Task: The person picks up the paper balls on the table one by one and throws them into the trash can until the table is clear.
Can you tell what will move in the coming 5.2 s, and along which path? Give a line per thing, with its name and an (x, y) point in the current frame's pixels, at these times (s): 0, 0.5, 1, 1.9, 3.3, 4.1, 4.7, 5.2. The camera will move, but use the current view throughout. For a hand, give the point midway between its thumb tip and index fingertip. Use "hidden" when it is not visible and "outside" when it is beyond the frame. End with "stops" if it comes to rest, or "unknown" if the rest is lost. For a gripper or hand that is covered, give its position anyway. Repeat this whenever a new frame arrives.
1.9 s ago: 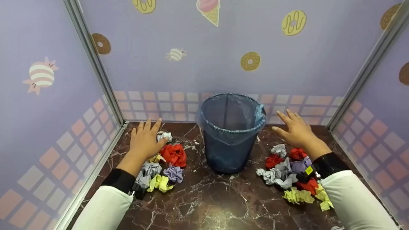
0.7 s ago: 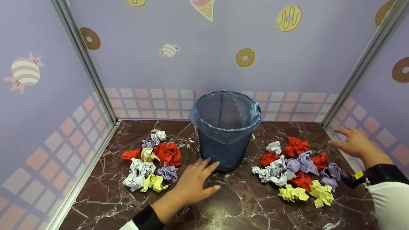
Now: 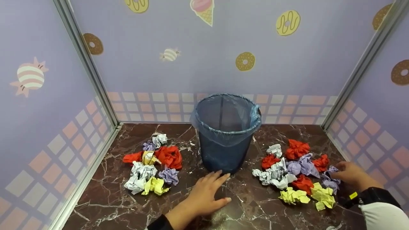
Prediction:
small purple paper ball: (332, 171) (331, 171) (337, 159) (309, 110) (226, 99) hidden hidden hidden
left hand: (228, 183) (227, 182) (217, 174) unknown
right hand: (330, 168) (331, 169) (334, 159) (303, 109) (227, 100) (230, 96) (278, 102) (316, 125)

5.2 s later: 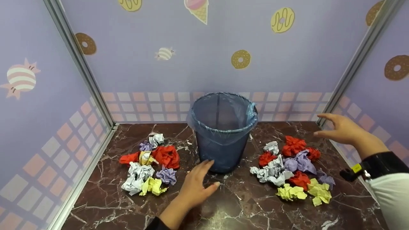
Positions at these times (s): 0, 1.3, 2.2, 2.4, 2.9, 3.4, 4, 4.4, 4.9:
small purple paper ball: (326, 180) (323, 178) (325, 178) (326, 178) (333, 168) (330, 135) (295, 91) (257, 89) (229, 100)
left hand: (214, 169) (230, 176) (230, 177) (230, 176) (227, 173) (212, 165) (184, 158) (175, 159) (171, 158)
right hand: (311, 122) (319, 176) (320, 176) (320, 176) (328, 166) (322, 135) (287, 92) (250, 91) (225, 101)

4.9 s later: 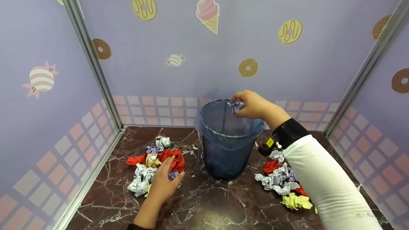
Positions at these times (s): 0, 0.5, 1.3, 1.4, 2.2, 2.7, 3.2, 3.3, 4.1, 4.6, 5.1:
left hand: (177, 161) (177, 161) (179, 161) (181, 162) (210, 171) (230, 180) unknown
right hand: (233, 107) (231, 109) (239, 107) (244, 107) (296, 140) (312, 178) (317, 196) (316, 197) (319, 199) (322, 200) (323, 202)

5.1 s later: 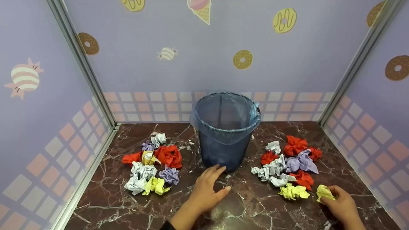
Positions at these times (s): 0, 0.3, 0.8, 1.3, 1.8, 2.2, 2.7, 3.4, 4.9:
yellow paper ball: (325, 193) (326, 192) (324, 159) (298, 120) (252, 104) (228, 111) (227, 110) hidden hidden
left hand: (226, 174) (225, 174) (220, 169) (206, 160) (189, 153) stops
right hand: (319, 191) (321, 189) (319, 158) (295, 121) (250, 105) (228, 112) (225, 111) (223, 109) (288, 165)

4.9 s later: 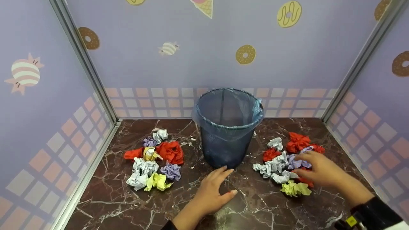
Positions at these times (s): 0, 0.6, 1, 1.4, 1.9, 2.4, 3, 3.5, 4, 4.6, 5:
yellow paper ball: (296, 188) (290, 188) (292, 188) (294, 187) (300, 173) (304, 130) (273, 92) (236, 95) (230, 97) (219, 147) (219, 147)
left hand: (233, 177) (231, 176) (229, 175) (229, 174) (224, 170) (209, 159) (187, 148) (182, 147) (182, 146) (184, 147) (190, 149)
right hand: (290, 162) (281, 188) (286, 188) (288, 187) (293, 174) (298, 131) (266, 95) (231, 97) (224, 98) (226, 99) (245, 106)

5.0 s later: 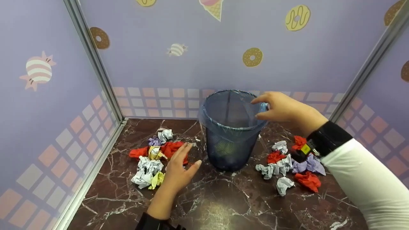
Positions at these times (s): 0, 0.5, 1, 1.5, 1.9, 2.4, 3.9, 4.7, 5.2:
red paper ball: (308, 181) (308, 181) (308, 181) (307, 180) (307, 181) (308, 180) (311, 181) (319, 174) (324, 166)
left hand: (195, 150) (212, 159) (226, 171) (227, 172) (226, 171) (221, 167) (216, 164) stops
right hand: (251, 108) (283, 131) (301, 164) (300, 178) (300, 181) (302, 182) (307, 183) (313, 175) (317, 167)

